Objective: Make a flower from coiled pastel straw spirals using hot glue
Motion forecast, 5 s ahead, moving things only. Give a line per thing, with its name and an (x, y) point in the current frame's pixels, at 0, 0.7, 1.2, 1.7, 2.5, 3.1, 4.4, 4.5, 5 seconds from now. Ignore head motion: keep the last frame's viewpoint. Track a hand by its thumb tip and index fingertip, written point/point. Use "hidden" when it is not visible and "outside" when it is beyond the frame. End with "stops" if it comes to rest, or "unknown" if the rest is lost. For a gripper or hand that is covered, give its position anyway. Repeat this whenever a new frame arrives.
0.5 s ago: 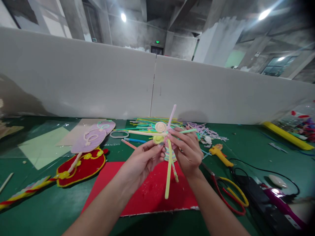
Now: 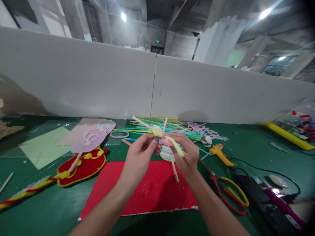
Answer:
pastel spiral flower with loose stems: (162, 137) (157, 139) (158, 139) (160, 137) (162, 134) (163, 133) (169, 132) (170, 132) (172, 131)
left hand: (159, 140)/(160, 140) (158, 140)/(156, 145) (156, 140)/(156, 143) (162, 143)/(159, 146) (160, 144)/(157, 151) (158, 142)/(158, 146) (160, 142)/(161, 143) (162, 143)/(163, 143) (160, 139)/(161, 140)
right hand: (170, 141)/(165, 138) (159, 143)/(158, 142) (163, 139)/(157, 139) (161, 140)/(161, 140) (164, 137)/(166, 137) (165, 136)/(164, 135) (172, 134)/(169, 134) stops

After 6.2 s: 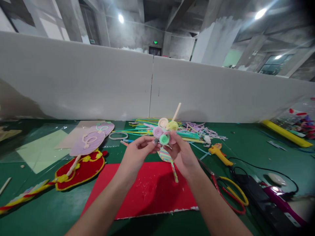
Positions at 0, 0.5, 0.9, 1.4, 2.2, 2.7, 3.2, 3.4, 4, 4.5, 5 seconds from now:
pastel spiral flower with loose stems: (165, 132) (165, 131) (166, 132) (164, 132) (159, 134) (173, 143) (169, 145) (168, 144) (164, 146) stops
left hand: (158, 142)/(157, 141) (158, 140)/(156, 140) (159, 142)/(158, 142) (160, 140)/(163, 139) (150, 138)/(152, 138) (164, 155)/(167, 149) (164, 155)/(169, 152) (163, 154)/(165, 151) (164, 149)/(160, 146) (160, 147)/(160, 144) (164, 158)/(163, 155)
right hand: (173, 131)/(169, 134) (175, 129)/(168, 131) (169, 135)/(167, 133) (166, 136)/(166, 132) (162, 138)/(161, 137) (177, 147)/(175, 147) (173, 149)/(170, 148) (172, 147)/(170, 146) (168, 150)/(165, 147) (171, 150)/(167, 148) (173, 150)/(169, 149)

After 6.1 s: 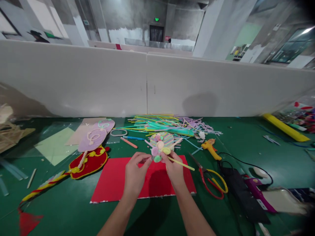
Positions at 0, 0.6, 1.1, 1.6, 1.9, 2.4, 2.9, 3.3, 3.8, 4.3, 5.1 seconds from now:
pastel spiral flower with loose stems: (159, 151) (166, 151) (181, 155) (173, 154) (162, 151) (160, 150) (160, 155) (158, 158) (159, 155) stops
left hand: (151, 157)/(152, 157) (156, 159)/(157, 154) (176, 157)/(177, 155) (175, 155)/(172, 150) (162, 153)/(161, 149) (157, 147)/(157, 146) (155, 151)/(158, 150) (154, 153)/(155, 155) (155, 153)/(156, 156) (156, 153)/(157, 153) (156, 154)/(157, 155)
right hand: (162, 153)/(161, 151) (169, 154)/(168, 152) (185, 157)/(182, 155) (177, 158)/(174, 155) (164, 154)/(162, 153) (161, 152)/(161, 151) (161, 157)/(162, 155) (159, 159)/(160, 156) (161, 155)/(162, 156) (161, 154)/(162, 154) (161, 154)/(164, 161)

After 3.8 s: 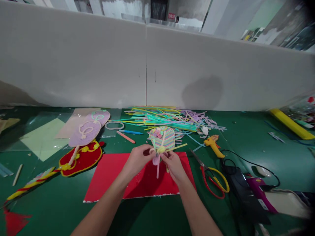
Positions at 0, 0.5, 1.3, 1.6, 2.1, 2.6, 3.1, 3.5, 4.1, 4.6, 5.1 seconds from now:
left hand: (154, 152)/(155, 154) (155, 152)/(156, 151) (156, 152)/(156, 153) (158, 153)/(159, 154) (155, 150)/(156, 150) (156, 148)/(156, 148) (155, 147)/(156, 149) (156, 150)/(155, 151) (157, 150)/(159, 149) (157, 157)/(163, 157) (157, 152)/(158, 153)
right hand: (160, 154)/(162, 154) (161, 152)/(162, 151) (160, 153)/(164, 159) (161, 152)/(162, 156) (163, 152)/(161, 152) (162, 153)/(161, 149) (161, 154)/(161, 151) (161, 153)/(161, 150) (163, 153)/(163, 151) (164, 161)/(161, 157) (164, 156)/(161, 151)

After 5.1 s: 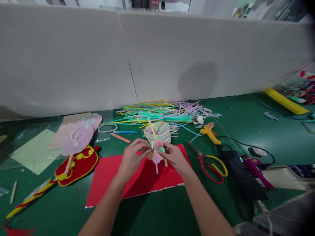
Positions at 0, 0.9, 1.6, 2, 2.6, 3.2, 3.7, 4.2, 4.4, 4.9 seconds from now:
pastel spiral flower with loose stems: (157, 151) (156, 149) (156, 148) (156, 150) (157, 149) (156, 149) (154, 151) (156, 161) (156, 161) (155, 158)
right hand: (158, 152)/(155, 148) (157, 152)/(158, 152) (157, 149)/(158, 145) (156, 152)/(157, 149) (158, 148)/(158, 147) (158, 148)/(159, 151) (158, 152)/(157, 150) (158, 163)/(155, 159) (157, 164)/(154, 161) (156, 159)/(156, 156)

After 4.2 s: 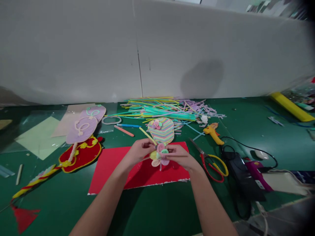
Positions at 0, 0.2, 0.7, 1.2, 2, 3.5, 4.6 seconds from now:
pastel spiral flower with loose stems: (159, 155) (159, 155) (160, 152) (159, 149) (160, 147) stops
left hand: (157, 147)/(155, 148) (158, 148)/(156, 149) (155, 144)/(157, 144) (153, 144)/(157, 145) (155, 146)/(157, 144) stops
right hand: (162, 157)/(159, 154) (161, 158)/(158, 155) (160, 153)/(160, 151) (159, 149)/(159, 151) (162, 148)/(162, 146) (161, 151)/(161, 148) (162, 149)/(160, 146)

